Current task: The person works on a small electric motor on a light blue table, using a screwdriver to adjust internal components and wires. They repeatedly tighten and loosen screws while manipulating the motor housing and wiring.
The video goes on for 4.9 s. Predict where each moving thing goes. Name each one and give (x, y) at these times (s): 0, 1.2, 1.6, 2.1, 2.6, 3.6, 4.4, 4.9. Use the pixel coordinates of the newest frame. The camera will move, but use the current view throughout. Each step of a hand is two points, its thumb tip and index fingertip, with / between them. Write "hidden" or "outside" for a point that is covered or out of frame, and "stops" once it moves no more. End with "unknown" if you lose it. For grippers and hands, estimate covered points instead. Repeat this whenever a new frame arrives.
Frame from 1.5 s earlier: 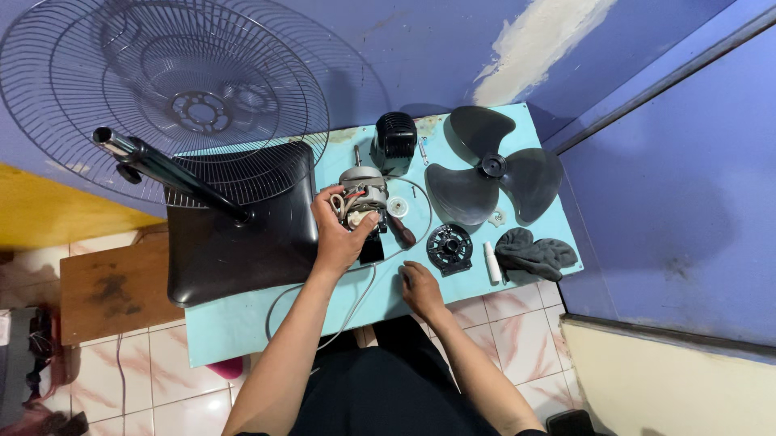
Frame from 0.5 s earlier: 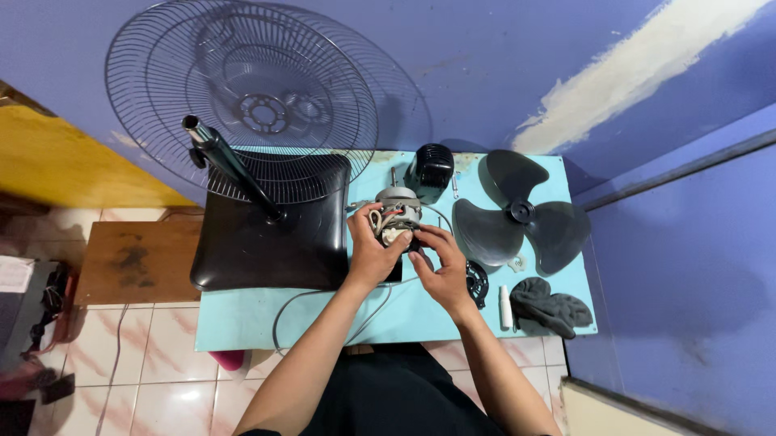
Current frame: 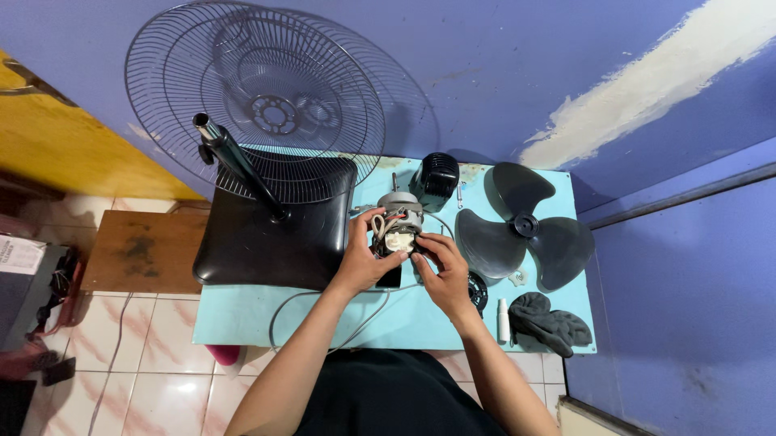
left hand: (405, 256)/(382, 210) (408, 244)/(379, 211) (408, 246)/(378, 213) (414, 243)/(383, 214) (414, 241)/(382, 214) (412, 248)/(383, 215) (410, 254)/(381, 218) (410, 260)/(381, 217)
right hand: (415, 256)/(418, 239) (410, 259)/(415, 242) (454, 240)/(451, 233) (440, 228)/(441, 224) (423, 221)/(418, 219) (422, 250)/(419, 242) (422, 253)/(415, 243) (418, 253)/(416, 248)

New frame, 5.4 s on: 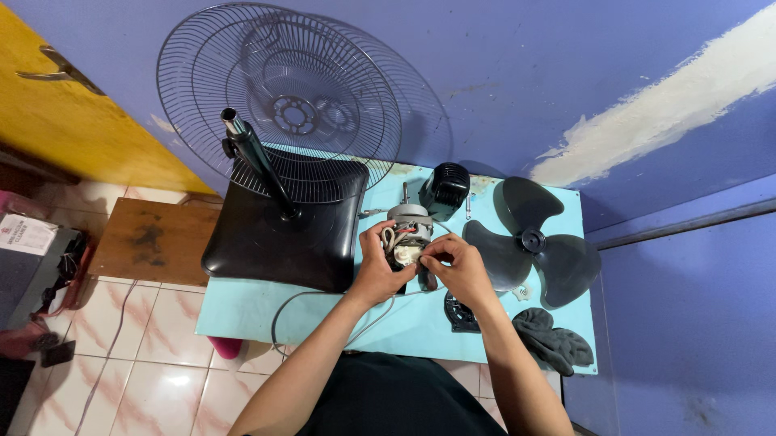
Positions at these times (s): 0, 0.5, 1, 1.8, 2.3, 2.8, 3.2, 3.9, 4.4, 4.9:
left hand: (416, 267)/(390, 221) (413, 262)/(390, 221) (415, 259)/(391, 221) (417, 258)/(392, 220) (417, 259)/(391, 221) (416, 260)/(391, 221) (415, 259)/(391, 221) (407, 261)/(386, 213) (415, 273)/(409, 228) (410, 262)/(409, 230)
right hand: (423, 260)/(423, 257) (423, 255)/(424, 255) (430, 255)/(427, 253) (436, 245)/(433, 246) (427, 250)/(428, 248) (424, 251)/(427, 250) (428, 252)/(430, 249) (422, 267)/(425, 247) (421, 272)/(427, 254) (420, 275)/(426, 255)

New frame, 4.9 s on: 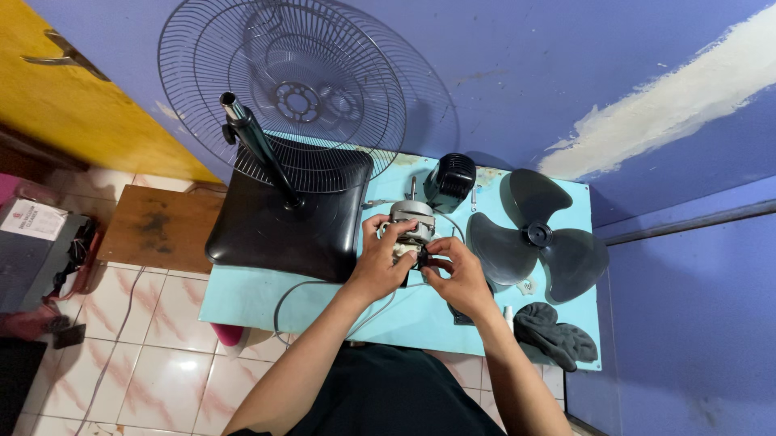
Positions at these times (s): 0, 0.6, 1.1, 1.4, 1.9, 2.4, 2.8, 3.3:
screwdriver with dark brown handle: hidden (433, 265) (437, 257) (482, 246) (521, 237) (520, 236) (489, 222) (458, 205)
right hand: (423, 270)/(429, 250) (433, 265)/(442, 257) (433, 265)/(443, 255) (496, 239)/(504, 224) (573, 230)/(576, 210) (566, 231)/(572, 210) (524, 228)/(548, 203) (471, 203)/(489, 171)

